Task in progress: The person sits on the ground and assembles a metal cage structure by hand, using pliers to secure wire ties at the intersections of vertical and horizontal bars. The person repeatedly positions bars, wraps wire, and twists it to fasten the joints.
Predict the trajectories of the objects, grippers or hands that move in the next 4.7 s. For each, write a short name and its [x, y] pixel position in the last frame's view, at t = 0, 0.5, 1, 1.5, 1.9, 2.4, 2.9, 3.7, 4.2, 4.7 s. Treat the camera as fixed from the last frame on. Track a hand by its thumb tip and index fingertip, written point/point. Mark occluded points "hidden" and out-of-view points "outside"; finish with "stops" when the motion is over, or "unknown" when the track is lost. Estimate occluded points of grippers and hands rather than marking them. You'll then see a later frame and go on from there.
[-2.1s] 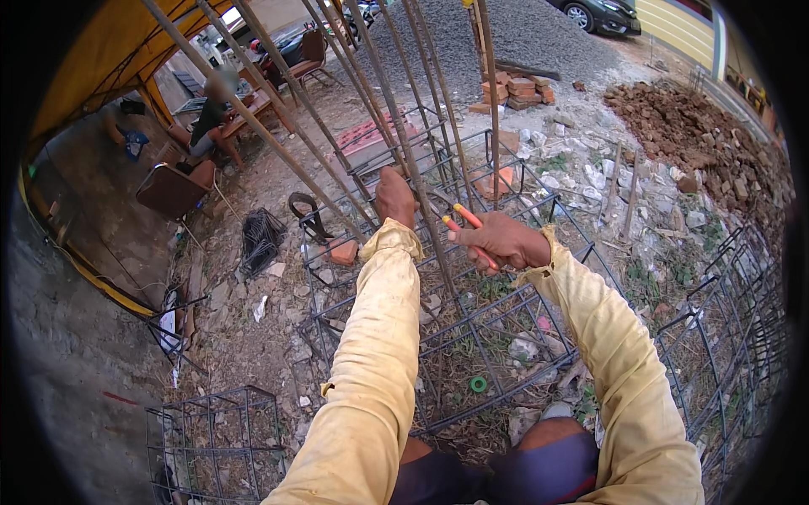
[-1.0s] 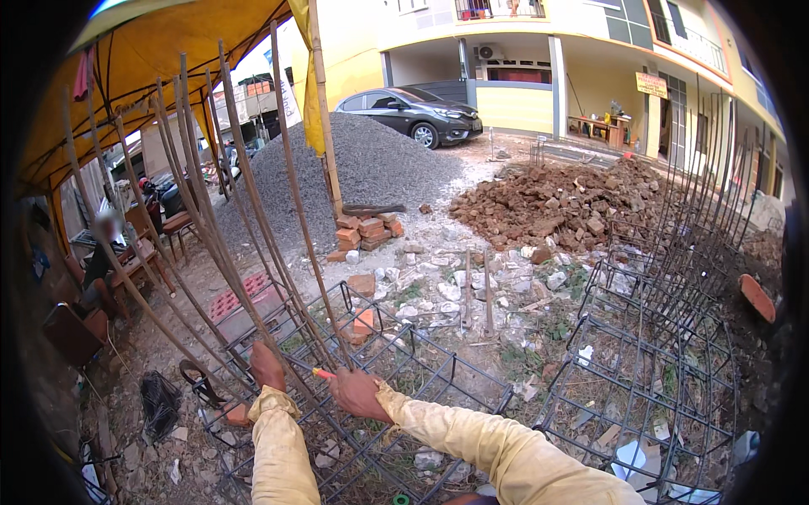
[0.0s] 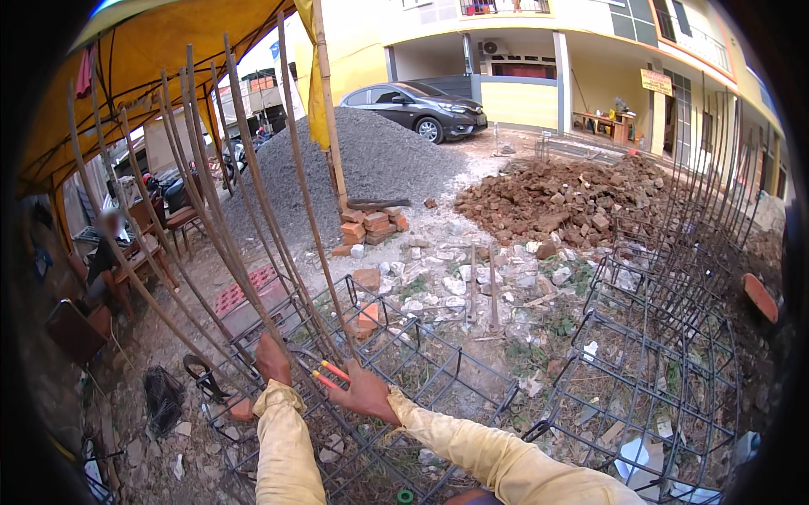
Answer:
pliers with orange-red handles: [322, 370] [342, 375] [336, 379] [337, 378] [379, 390] [402, 424] [468, 387] [432, 386] stops
thin piece of tie wire: hidden hidden hidden hidden hidden [363, 393] [346, 446] [385, 449] [389, 441] [373, 433]
left hand: [265, 336]/[274, 340] [279, 335]/[284, 340] [274, 334]/[282, 339] [290, 378]/[284, 363] [322, 398]/[298, 391] [364, 399]/[359, 409] [342, 447]/[345, 464] [382, 451]/[384, 441] [377, 446]/[392, 443] [356, 443]/[362, 439]
right hand: [332, 389]/[349, 370] [351, 365]/[345, 389] [343, 376]/[334, 390] [349, 375]/[332, 390] [378, 398]/[380, 406] [406, 436]/[414, 430] [465, 372]/[461, 364] [394, 461]/[381, 462] [400, 461]/[384, 458] [397, 456]/[385, 447]

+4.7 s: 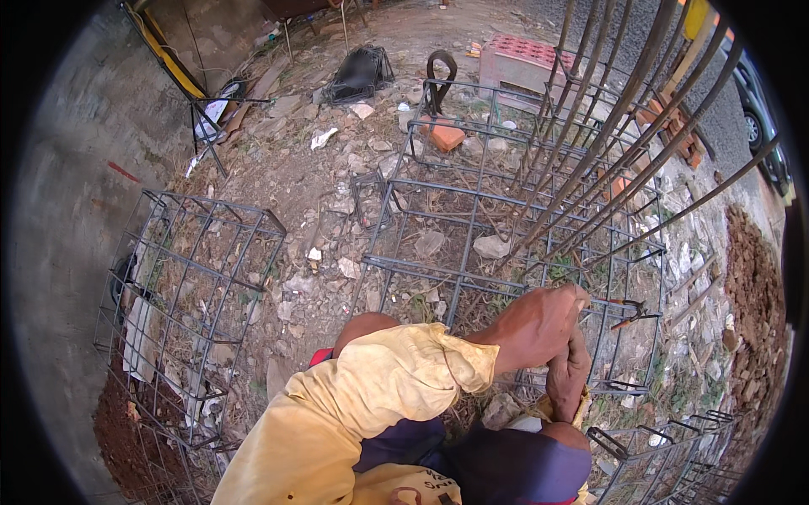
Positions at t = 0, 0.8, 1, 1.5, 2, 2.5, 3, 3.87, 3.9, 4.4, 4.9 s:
thin piece of tie wire: [583, 303] [627, 332] [630, 329] [631, 371] [619, 348] [570, 337] [504, 236] [529, 229] [527, 229] [507, 216] [534, 243]
left hand: [579, 305]/[578, 300] [622, 341]/[624, 325] [622, 329]/[627, 314] [634, 367]/[635, 358] [615, 354]/[621, 322] [554, 339]/[552, 320] [508, 230]/[497, 226] [526, 225]/[521, 225] [527, 226]/[522, 225] [498, 205]/[501, 209] [531, 216]/[529, 225]
right hand: [560, 336]/[560, 316] [597, 342]/[591, 327] [599, 346]/[594, 328] [606, 348]/[603, 340] [618, 354]/[610, 354] [577, 359]/[571, 354] [526, 359]/[517, 356] [572, 325]/[575, 316] [577, 317]/[581, 308] [538, 247]/[540, 240] [542, 266]/[542, 263]

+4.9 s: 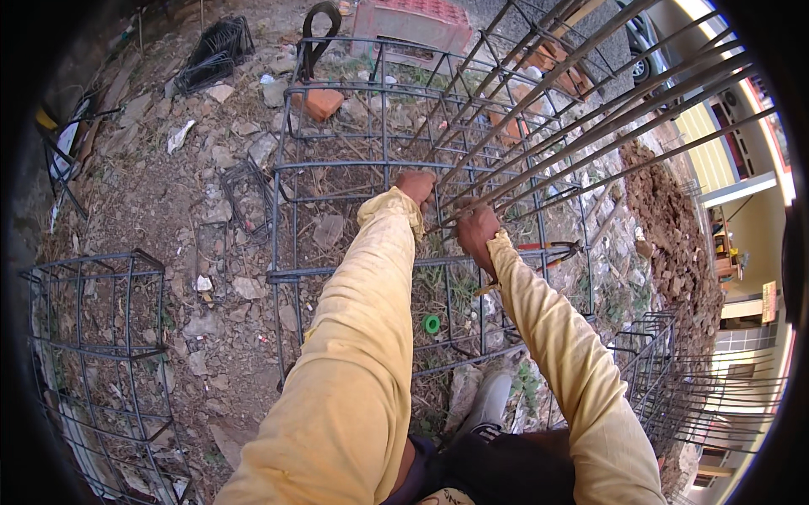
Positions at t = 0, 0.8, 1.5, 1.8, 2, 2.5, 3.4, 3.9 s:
thin piece of tie wire: [442, 202] [433, 202] [427, 195] [438, 195] [448, 197] [440, 201] [425, 199] [442, 198]
left hand: [435, 175]/[435, 184] [424, 183]/[434, 176] [418, 184]/[429, 165] [433, 189]/[433, 178] [448, 177]/[439, 178] [441, 173]/[426, 177] [404, 192]/[407, 185] [421, 180]/[422, 179]
right hand: [456, 224]/[454, 220] [450, 230]/[454, 226] [431, 211]/[430, 203] [440, 204]/[430, 205] [449, 210]/[438, 206] [441, 220]/[441, 216] [433, 190]/[424, 193] [448, 200]/[441, 193]

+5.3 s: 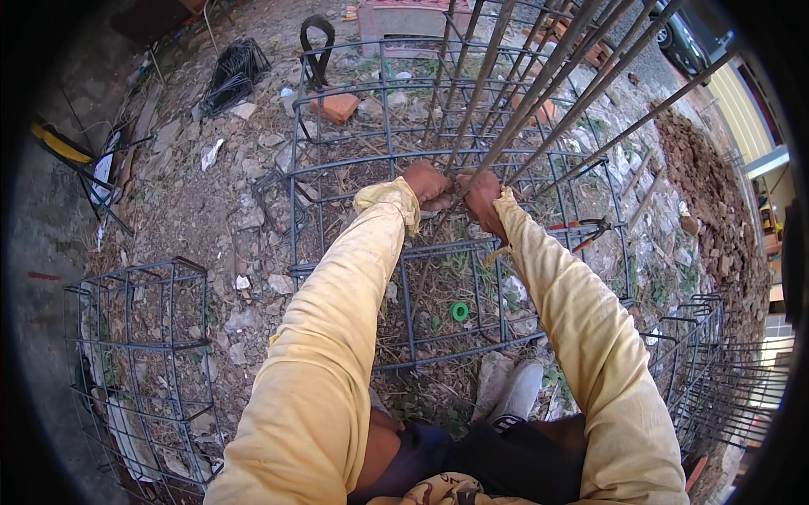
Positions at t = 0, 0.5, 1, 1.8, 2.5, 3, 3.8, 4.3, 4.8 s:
pliers with orange-red handles: [582, 232] [582, 232] [582, 232] [582, 232] [582, 232] [582, 232] [585, 236] [605, 229] [707, 334]
thin piece of tie wire: [454, 188] [470, 190] [460, 187] [460, 183] [451, 193] [454, 206] hidden hidden hidden
left hand: [454, 188]/[447, 195] [470, 192]/[465, 198] [448, 186]/[444, 186] [450, 164]/[453, 165] [441, 172]/[440, 181] [447, 171]/[446, 177] [420, 183]/[409, 174] [325, 292]/[310, 260] [301, 32]/[303, 32]
right hand: [455, 187]/[452, 181] [468, 188]/[465, 181] [466, 189]/[462, 181] [471, 207]/[468, 200] [455, 215]/[443, 201] [474, 234]/[464, 217] [590, 250]/[599, 243] [622, 239]/[623, 234] [725, 307]/[712, 306]

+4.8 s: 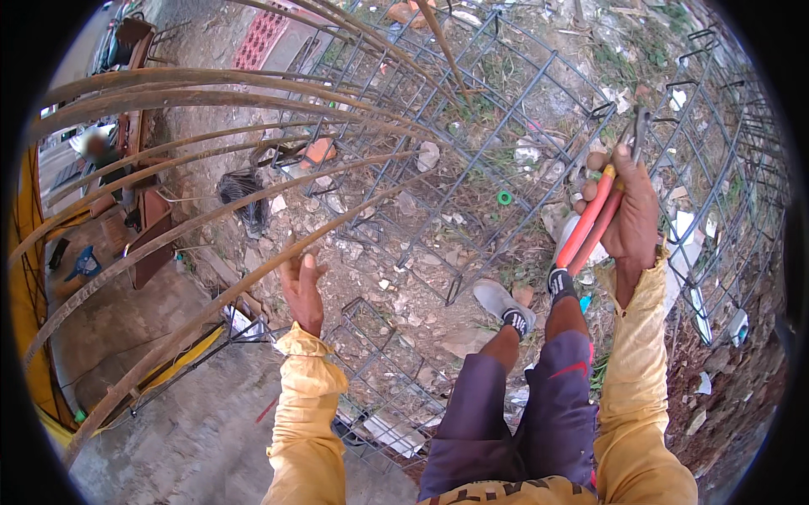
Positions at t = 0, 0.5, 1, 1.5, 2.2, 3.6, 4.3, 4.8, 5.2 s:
pliers with orange-red handles: [607, 189] [466, 301] [405, 218] [394, 198] [395, 189] [389, 188] [388, 191] stops
left hand: [306, 256]/[293, 236] [336, 165]/[303, 119] [339, 163]/[307, 119] [352, 173]/[326, 121] [353, 144]/[322, 100] [348, 136]/[321, 99] [347, 135]/[321, 98] [344, 146]/[314, 97] [346, 151]/[312, 101]
right hand: [620, 154]/[613, 152] [459, 308]/[461, 293] [393, 221]/[407, 204] [372, 206]/[392, 194] [373, 202]/[392, 188] [381, 195]/[403, 186] [387, 192]/[375, 199] [376, 197]/[381, 203] [398, 203]/[369, 198]

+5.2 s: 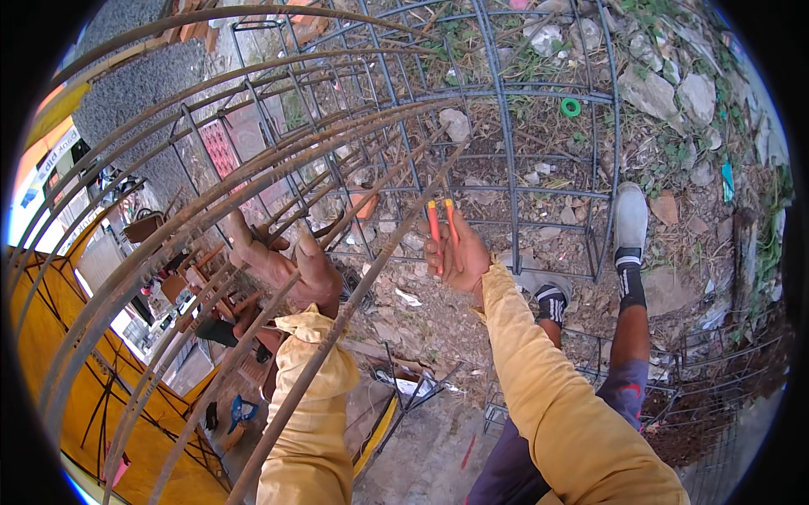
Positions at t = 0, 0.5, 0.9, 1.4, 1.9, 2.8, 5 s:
pliers with orange-red handles: [440, 208] [446, 216] [439, 210] [446, 208] stops
left hand: [305, 234]/[229, 212] [309, 239]/[232, 220] [310, 242]/[234, 222] [308, 243]/[230, 219] [311, 243]/[230, 219] [310, 249]/[227, 220] [305, 254]/[227, 223]
right hand: [459, 208]/[424, 226] [445, 219]/[433, 229] [425, 212]/[422, 234] [435, 224]/[453, 218] [463, 209]/[435, 228] [448, 223]/[469, 221] [465, 209]/[436, 216]

